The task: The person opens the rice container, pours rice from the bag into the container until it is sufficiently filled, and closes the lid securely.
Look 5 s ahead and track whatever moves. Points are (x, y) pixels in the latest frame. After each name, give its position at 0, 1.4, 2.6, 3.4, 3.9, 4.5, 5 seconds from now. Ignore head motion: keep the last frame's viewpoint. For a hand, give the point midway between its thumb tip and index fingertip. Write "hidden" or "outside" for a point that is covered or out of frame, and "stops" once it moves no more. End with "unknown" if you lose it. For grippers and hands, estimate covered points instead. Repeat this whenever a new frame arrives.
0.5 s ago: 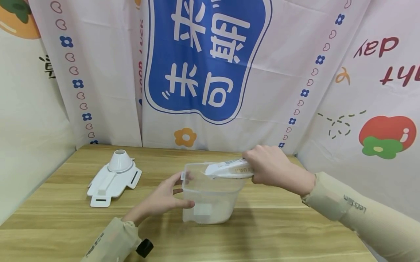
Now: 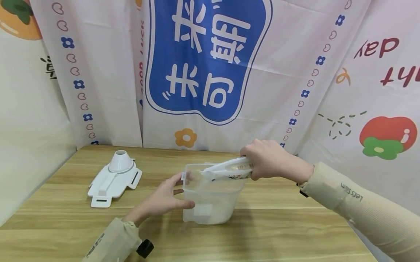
white printed rice bag: (236, 169) (231, 172) (226, 173) (228, 172) (228, 173) stops
right hand: (244, 169) (241, 170) (238, 171) (240, 170) (239, 171) (235, 171) (234, 171)

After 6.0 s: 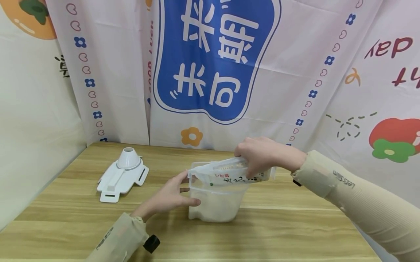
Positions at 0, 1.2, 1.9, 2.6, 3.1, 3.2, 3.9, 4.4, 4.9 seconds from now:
white printed rice bag: (232, 172) (230, 171) (238, 169) (235, 167) (239, 165) (239, 165) (239, 168) (229, 172) (236, 167)
right hand: (240, 170) (234, 173) (245, 163) (239, 160) (245, 159) (245, 159) (245, 165) (230, 172) (237, 166)

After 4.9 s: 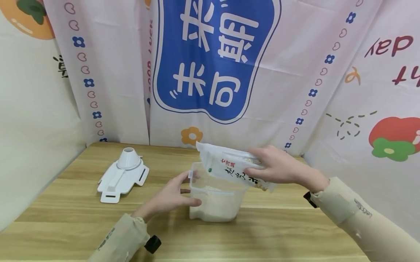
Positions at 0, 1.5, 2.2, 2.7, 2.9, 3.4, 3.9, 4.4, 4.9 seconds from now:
white printed rice bag: (236, 167) (265, 166) (286, 172) (289, 176) (289, 176) (290, 177) (282, 180) (281, 182) (283, 187)
right hand: (238, 166) (263, 171) (283, 173) (287, 177) (288, 176) (287, 177) (279, 180) (278, 185) (280, 190)

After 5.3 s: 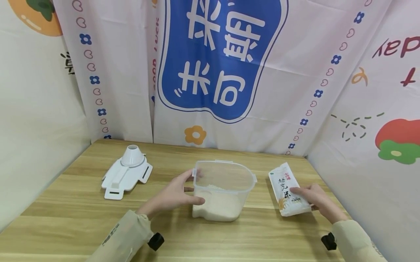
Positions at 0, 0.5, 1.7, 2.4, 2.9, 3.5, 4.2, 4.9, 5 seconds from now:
left hand: (198, 183) (198, 184) (198, 184) (198, 184) (198, 184) (197, 185) (198, 187) (161, 168) (150, 164)
right hand: (286, 194) (289, 197) (291, 189) (265, 182) (248, 185) (235, 188) stops

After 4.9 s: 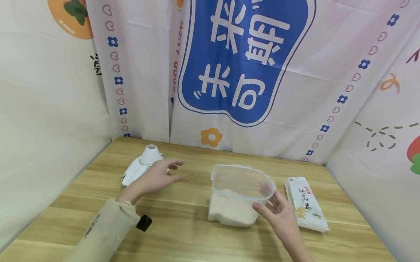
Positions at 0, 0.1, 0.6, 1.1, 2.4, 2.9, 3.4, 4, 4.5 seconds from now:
white lid with cone-shaped cup: (142, 167) (142, 167) (142, 167) (142, 167) (155, 173) (158, 172) (161, 171) (171, 163) (185, 155)
left hand: (180, 169) (169, 164) (142, 166) (139, 170) (140, 172) (139, 172) (140, 169) (155, 154) (164, 146)

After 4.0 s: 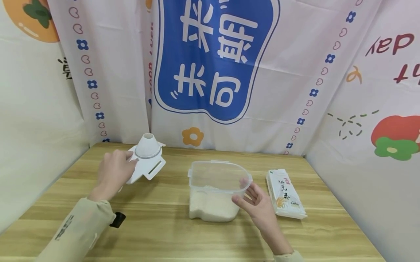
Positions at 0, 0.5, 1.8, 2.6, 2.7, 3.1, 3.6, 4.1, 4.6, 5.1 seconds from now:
white lid with cone-shaped cup: (141, 162) (151, 152) (194, 156) (215, 159) (217, 161) (222, 166) (221, 171) stops
left hand: (130, 156) (138, 147) (179, 149) (202, 153) (204, 154) (210, 159) (211, 164) stops

